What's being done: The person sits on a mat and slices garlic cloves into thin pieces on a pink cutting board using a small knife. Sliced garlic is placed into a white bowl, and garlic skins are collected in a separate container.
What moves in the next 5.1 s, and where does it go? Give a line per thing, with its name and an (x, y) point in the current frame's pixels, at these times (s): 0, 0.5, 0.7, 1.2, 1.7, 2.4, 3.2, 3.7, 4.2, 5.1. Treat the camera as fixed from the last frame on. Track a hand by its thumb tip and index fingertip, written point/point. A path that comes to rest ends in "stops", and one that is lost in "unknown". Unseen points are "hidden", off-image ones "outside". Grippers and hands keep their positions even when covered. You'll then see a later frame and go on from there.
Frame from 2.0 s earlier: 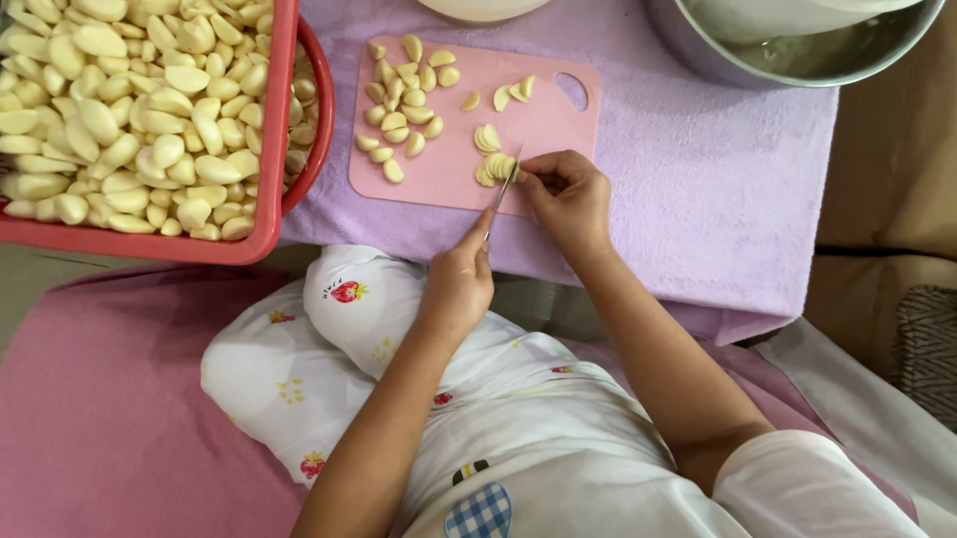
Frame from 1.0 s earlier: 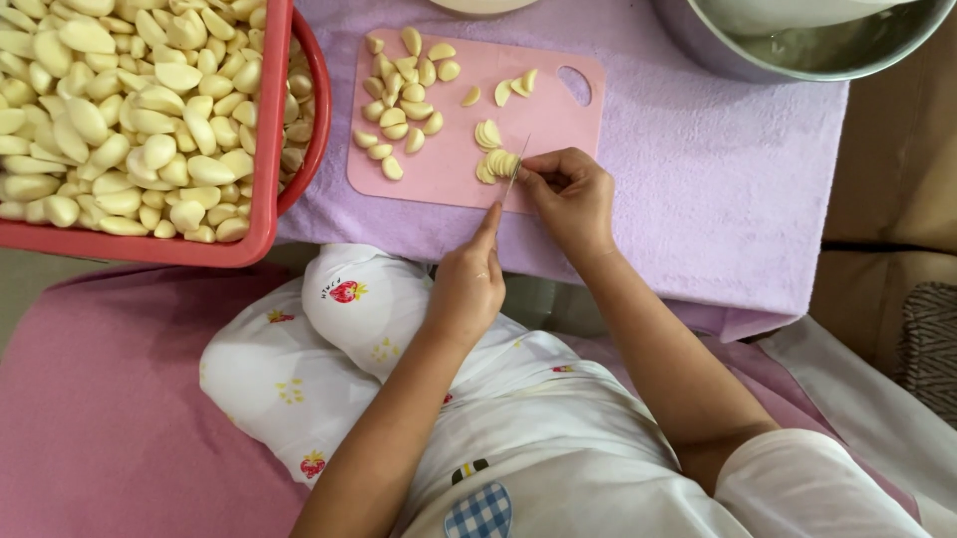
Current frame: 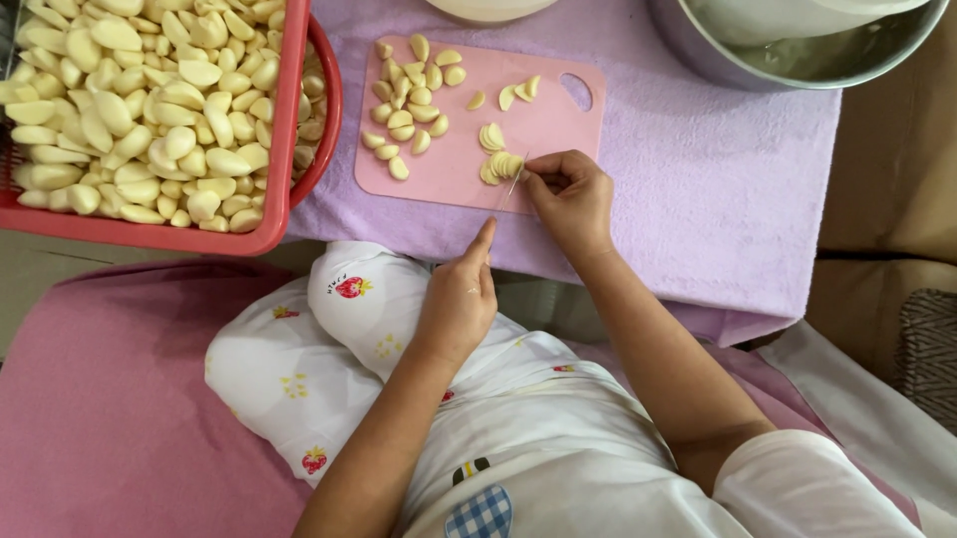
small paring knife: (508, 193) (515, 181) (518, 175) (510, 189) (512, 185) (508, 185) (509, 188) (515, 179) (507, 190) (466, 202)
peeled garlic clove: (523, 172) (523, 169) (522, 168) (522, 171) (522, 169) (520, 168) (523, 169) (523, 167) (525, 116) (521, 108)
bunch of thin garlic slices: (498, 157) (498, 157) (498, 157) (498, 157) (498, 157) (498, 157) (498, 157) (498, 157) (498, 157) (488, 178)
left hand: (479, 263)/(494, 218) (491, 244)/(504, 202) (493, 238)/(505, 199) (483, 258)/(495, 217) (489, 250)/(502, 209) (485, 248)/(497, 206) (481, 253)/(496, 213) (491, 238)/(505, 200) (485, 240)/(495, 205) (450, 224)/(459, 202)
right hand: (527, 172)/(534, 167) (527, 172)/(535, 165) (528, 171)/(533, 166) (527, 172)/(531, 166) (527, 172)/(532, 164) (528, 172)/(531, 164) (529, 173)/(532, 165) (524, 173)/(531, 166) (545, 112)/(542, 105) (458, 185)/(479, 173)

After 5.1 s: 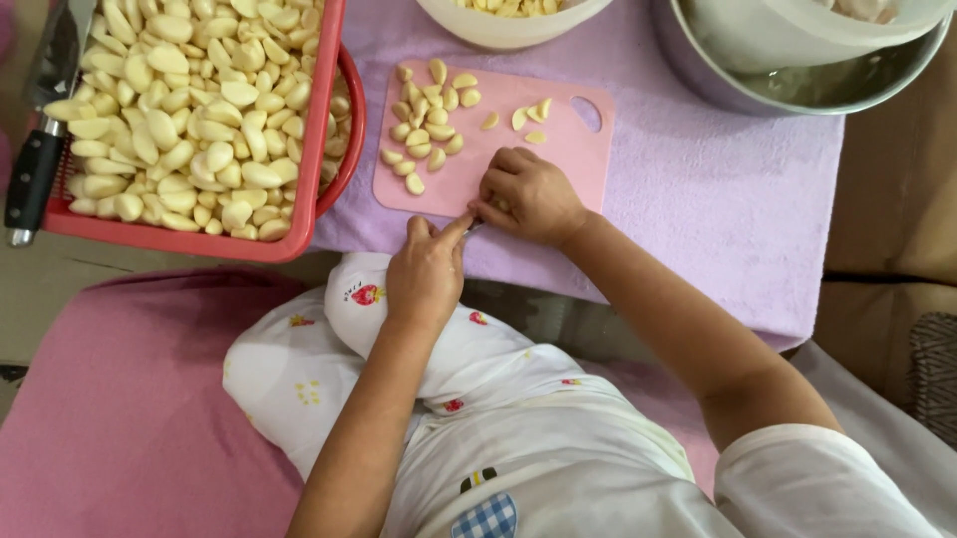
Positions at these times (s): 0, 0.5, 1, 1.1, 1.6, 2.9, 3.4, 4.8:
small paring knife: (476, 223) (467, 116) (480, 146) (488, 159) (497, 177) (496, 178) (494, 172) (500, 158)
left hand: (460, 244)/(469, 223) (426, 148)/(442, 108) (439, 196)/(440, 155) (449, 202)/(450, 166) (457, 212)/(467, 182) (459, 210)/(461, 178) (450, 212)/(460, 184) (463, 200)/(468, 176)
right hand: (468, 207)/(490, 196) (496, 58)/(510, 70) outside outside outside (761, 50)/(781, 55) (792, 71)/(789, 79) (796, 54)/(791, 44)

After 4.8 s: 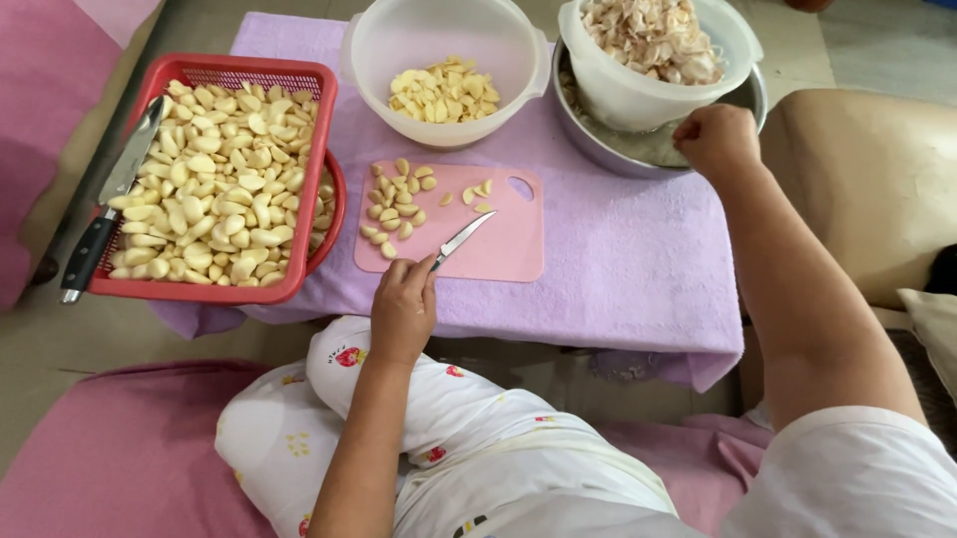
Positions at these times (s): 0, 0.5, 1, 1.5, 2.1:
left hand: (432, 275)/(435, 256) (431, 271)/(435, 250) (431, 266)/(431, 238) (435, 279)/(436, 252) (446, 299)/(447, 263)
right hand: (682, 147)/(677, 141) (677, 141)/(684, 131) (668, 139)/(670, 130) (668, 140)/(671, 133) (609, 225)/(626, 188)

